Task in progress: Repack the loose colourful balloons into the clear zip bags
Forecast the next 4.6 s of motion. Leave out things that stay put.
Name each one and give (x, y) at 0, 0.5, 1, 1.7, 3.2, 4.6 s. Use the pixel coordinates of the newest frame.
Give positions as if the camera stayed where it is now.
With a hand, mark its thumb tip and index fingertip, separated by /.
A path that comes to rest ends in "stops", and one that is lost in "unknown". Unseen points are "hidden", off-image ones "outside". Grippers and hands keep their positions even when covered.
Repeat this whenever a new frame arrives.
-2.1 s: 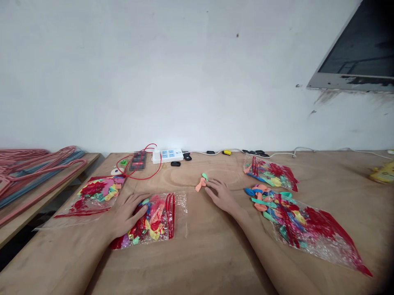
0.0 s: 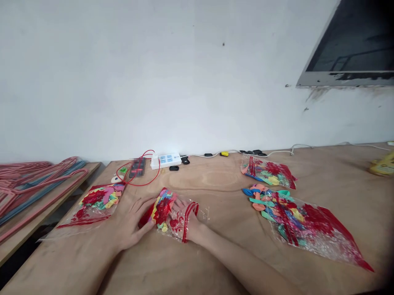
red-printed zip bag full of balloons: (170, 216) (175, 209) (176, 195) (178, 204) (186, 240) (183, 220)
left hand: (154, 221)/(159, 199) (170, 226)/(166, 204) (156, 207)/(158, 207) (164, 194)/(160, 189) unknown
right hand: (165, 226)/(161, 209) (181, 211)/(179, 216) (209, 183)/(202, 174) (193, 187)/(188, 180) (219, 272)/(210, 269) (194, 206)/(196, 207)

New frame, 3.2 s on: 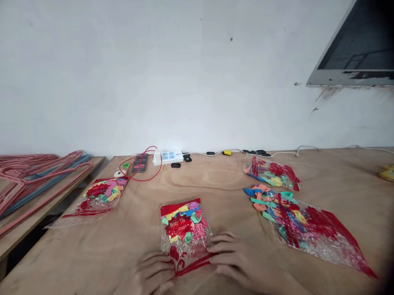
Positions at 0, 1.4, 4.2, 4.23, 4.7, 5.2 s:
red-printed zip bag full of balloons: (185, 236) (183, 216) (107, 192) stops
right hand: (217, 269)/(208, 265) (194, 203)/(197, 204) (196, 207)/(189, 205) (196, 207)/(189, 205) (195, 207)/(189, 206) (192, 211)/(189, 212)

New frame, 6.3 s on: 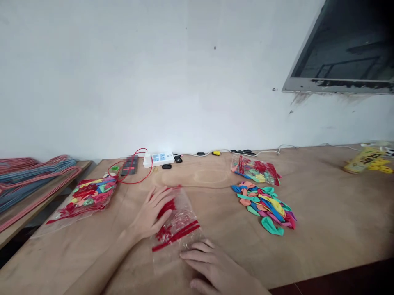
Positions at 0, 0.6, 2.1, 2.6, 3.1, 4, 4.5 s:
clear zip bag with red print: (175, 227) (178, 224) (180, 234) (181, 229) (177, 226) (176, 222) (173, 217)
pile of colourful balloons: (266, 205) (266, 205) (266, 205) (266, 205) (266, 205) (241, 203) (223, 196)
left hand: (168, 210)/(176, 196) (174, 223)/(179, 204) (178, 253)/(185, 213) (178, 254)/(186, 216) (175, 239)/(181, 213) (172, 239)/(179, 211) (171, 229)/(175, 207)
right hand: (192, 290)/(177, 264) (201, 235)/(191, 230) unknown

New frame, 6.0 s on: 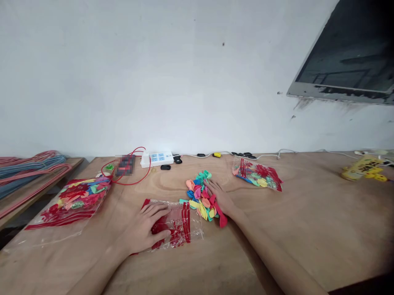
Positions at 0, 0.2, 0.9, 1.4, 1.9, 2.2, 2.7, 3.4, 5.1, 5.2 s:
left hand: (167, 231)/(171, 212) (164, 227)/(167, 209) (162, 220)/(169, 207) (165, 225)/(172, 213) (166, 226)/(173, 214) (167, 227)/(173, 215) (166, 227)/(173, 214) (166, 228)/(172, 214) (160, 249)/(164, 205) (159, 245)/(163, 204)
right hand: (207, 194)/(203, 182) (215, 184)/(209, 179) (214, 209)/(214, 206) (217, 186)/(219, 188) (218, 199)/(212, 196) (210, 206)/(206, 196) (210, 205)/(213, 211) (223, 183)/(212, 187) (187, 214)/(175, 218) (197, 205)/(186, 205)

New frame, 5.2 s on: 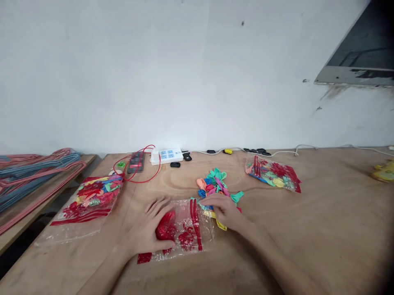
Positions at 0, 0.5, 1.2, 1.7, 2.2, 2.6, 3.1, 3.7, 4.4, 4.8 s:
clear zip bag with red print: (178, 229) (176, 226) (178, 225) (178, 224) (177, 226) (177, 225) (177, 223) (177, 228) (178, 239) (176, 234)
pink balloon: (212, 195) (212, 195) (212, 195) (212, 195) (213, 196) (213, 193) (217, 189) (192, 220) hidden hidden
left hand: (173, 246)/(176, 204) (172, 240)/(175, 202) (172, 238)/(175, 202) (173, 237)/(174, 202) (173, 238)/(174, 203) (174, 234)/(176, 203) (172, 228)/(175, 201) (171, 229)/(174, 203) (175, 243)/(179, 208) (173, 241)/(176, 206)
right hand: (211, 207)/(199, 207) (227, 195)/(223, 194) (237, 182)/(238, 180) (220, 204)/(209, 192) (224, 208)/(217, 210) (217, 204)/(209, 200) (234, 186)/(221, 182) (217, 192)/(191, 211) (181, 246)/(169, 244) unknown

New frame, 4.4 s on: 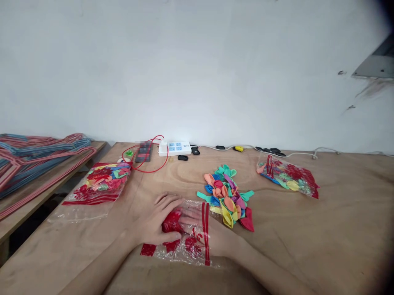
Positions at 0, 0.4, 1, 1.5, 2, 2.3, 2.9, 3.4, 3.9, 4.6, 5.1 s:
clear zip bag with red print: (183, 232) (181, 227) (179, 221) (179, 221) (180, 220) (180, 220) (180, 220) (180, 220) (179, 221) (179, 225) (181, 227)
peach balloon: (230, 204) (230, 204) (230, 204) (228, 195) (225, 190) (223, 190) (222, 188) (221, 189) (203, 211) (189, 209) hidden
left hand: (180, 236)/(185, 201) (177, 233)/(182, 198) (176, 227)/(179, 196) (176, 227)/(178, 197) (176, 228)/(179, 198) (177, 227)/(179, 197) (177, 227)/(179, 198) (177, 227)/(179, 197) (178, 228)/(180, 197) (177, 231)/(182, 199) (177, 235)/(182, 199)

